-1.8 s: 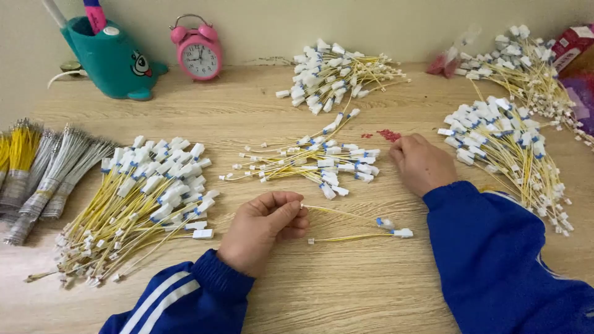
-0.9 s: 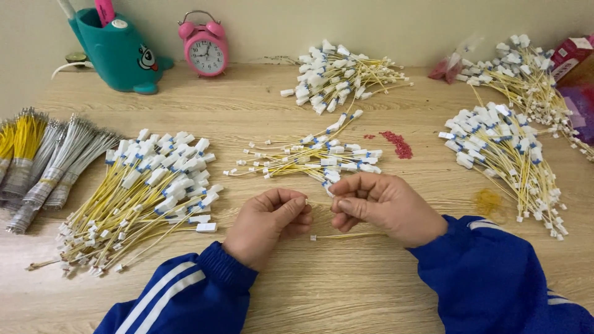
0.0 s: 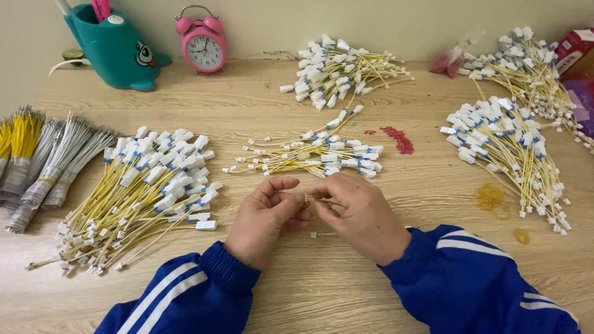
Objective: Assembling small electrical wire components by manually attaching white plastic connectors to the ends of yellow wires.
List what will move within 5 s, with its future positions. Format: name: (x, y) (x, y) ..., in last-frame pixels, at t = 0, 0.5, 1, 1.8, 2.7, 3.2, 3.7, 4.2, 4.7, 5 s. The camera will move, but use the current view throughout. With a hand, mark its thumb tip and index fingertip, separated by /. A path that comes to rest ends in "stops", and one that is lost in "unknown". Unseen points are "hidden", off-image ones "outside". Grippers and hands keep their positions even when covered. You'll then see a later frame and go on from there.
right hand: (317, 201)/(304, 195) (319, 202)/(306, 180) (319, 203)/(309, 185) (318, 205)/(302, 194) (318, 207)/(312, 204) stops

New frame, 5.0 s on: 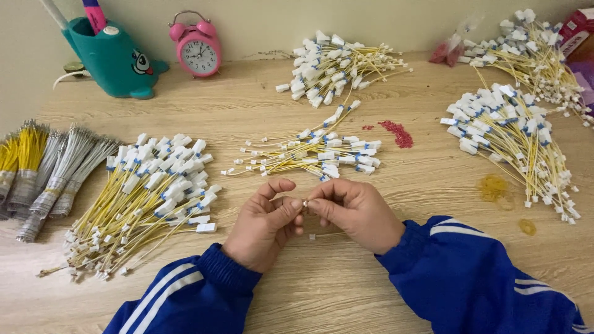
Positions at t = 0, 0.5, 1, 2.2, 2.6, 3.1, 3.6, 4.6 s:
yellow wire with white connectors: (305, 203) (306, 204) (308, 206) (354, 233) stops
yellow wire with white connectors: hidden hidden hidden hidden hidden hidden (370, 126) (349, 203)
left hand: (298, 200)/(294, 188) (299, 200)/(295, 190) (300, 203)/(295, 192) (316, 223)/(321, 212) (311, 219)/(318, 212) (312, 214)/(317, 210) (298, 191)/(300, 179) (304, 205)/(305, 204)
right hand: (310, 203)/(308, 203) (313, 207)/(310, 202) (311, 208)/(305, 205) (335, 124)/(333, 125) (327, 129)/(330, 133) (322, 132)/(325, 131) (329, 151)/(334, 157) (372, 122)/(373, 122)

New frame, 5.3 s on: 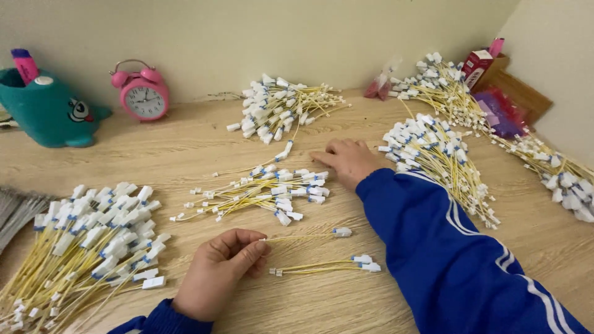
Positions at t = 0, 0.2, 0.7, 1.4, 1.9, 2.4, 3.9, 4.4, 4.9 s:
yellow wire with white connectors: (306, 237) (306, 237) (306, 236) (269, 235) (266, 233) (268, 235) (265, 241) stops
left hand: (263, 246)/(264, 244) (265, 246)/(265, 243) (264, 244)/(264, 242) (260, 237)/(263, 233) (256, 234)/(255, 228) (257, 238)/(250, 227) (256, 243)/(251, 225) (263, 247)/(264, 232) (259, 247)/(257, 227)
right hand: (344, 163)/(311, 154) (319, 156)/(312, 151) (310, 156)/(318, 162) (269, 240)/(261, 230) (267, 236)/(264, 230) (265, 239)/(262, 230) (270, 244)/(264, 241) stops

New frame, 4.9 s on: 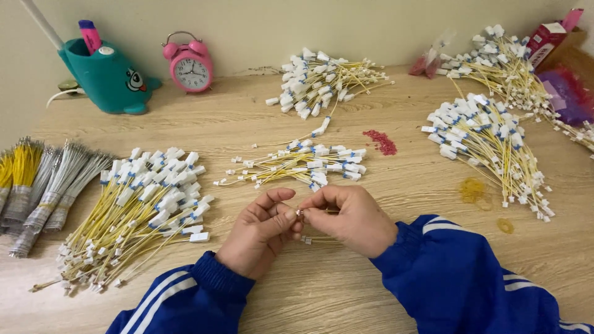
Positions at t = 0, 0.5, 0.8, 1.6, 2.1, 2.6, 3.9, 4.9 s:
yellow wire with white connectors: (325, 238) (325, 238) (329, 241) (338, 248) (330, 257) stops
yellow wire with white connectors: (328, 242) (328, 242) (331, 246) (339, 253) (334, 262) (339, 261) stops
yellow wire with white connectors: (300, 213) (297, 211) (299, 214) (339, 246) (329, 254) stops
yellow wire with white connectors: hidden hidden hidden (282, 144) (288, 141) (312, 124) (323, 199) (333, 204)
left hand: (293, 215)/(292, 196) (292, 213)/(288, 195) (299, 215)/(298, 200) (319, 251)/(312, 243) (313, 247)/(307, 241) (287, 207)/(289, 190) (285, 202)/(288, 198) (290, 210)/(292, 206)
right hand: (305, 213)/(299, 209) (304, 212)/(300, 211) (305, 215)/(301, 215) (313, 182)/(314, 174) (307, 132)/(302, 130) (313, 117)/(317, 123) (358, 200)/(358, 196) (365, 144)/(368, 147)

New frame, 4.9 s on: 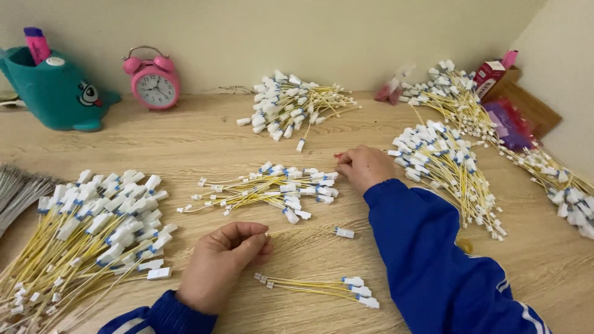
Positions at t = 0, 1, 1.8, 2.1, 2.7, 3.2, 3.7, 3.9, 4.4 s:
yellow wire with white connectors: (308, 230) (303, 231) (268, 235) (265, 237) (268, 243) (270, 244) (314, 254) (307, 263) (307, 263)
left hand: (264, 238)/(265, 233) (266, 235)/(267, 232) (267, 237)/(261, 223) (269, 239)/(262, 222) (268, 243)/(262, 223) (270, 244)/(265, 222) (279, 257)/(285, 245) (279, 258)/(286, 253) (277, 252)/(285, 246)
right hand: (337, 167)/(341, 169) (304, 206)/(300, 205) (276, 235)/(264, 234) (272, 237)/(263, 237) (270, 241)/(266, 242) (275, 245)/(270, 239) (291, 220)/(286, 217) (283, 172)/(279, 169) (244, 177)/(246, 173)

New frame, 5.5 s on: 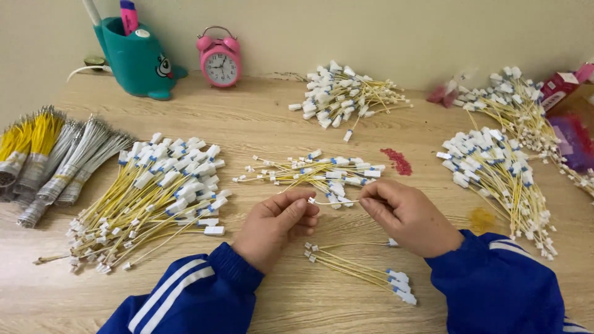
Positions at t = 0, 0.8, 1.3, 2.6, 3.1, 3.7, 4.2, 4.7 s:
yellow wire with white connectors: (351, 201) (344, 219) (357, 221) (321, 217) (319, 213) (316, 216) stops
left hand: (304, 203)/(315, 195) (311, 211)/(312, 222) (313, 218)/(314, 230) (313, 215)/(313, 216) (316, 215)/(318, 218) (314, 212)/(318, 218) (315, 215)/(316, 222) (314, 218)/(313, 225)
right hand: (364, 203)/(361, 207) (359, 222)/(358, 226) (398, 173)/(395, 178) (327, 217)/(325, 205) (323, 213)/(321, 210) (319, 214)/(317, 212) (317, 215)/(314, 214) (320, 218)/(318, 219)

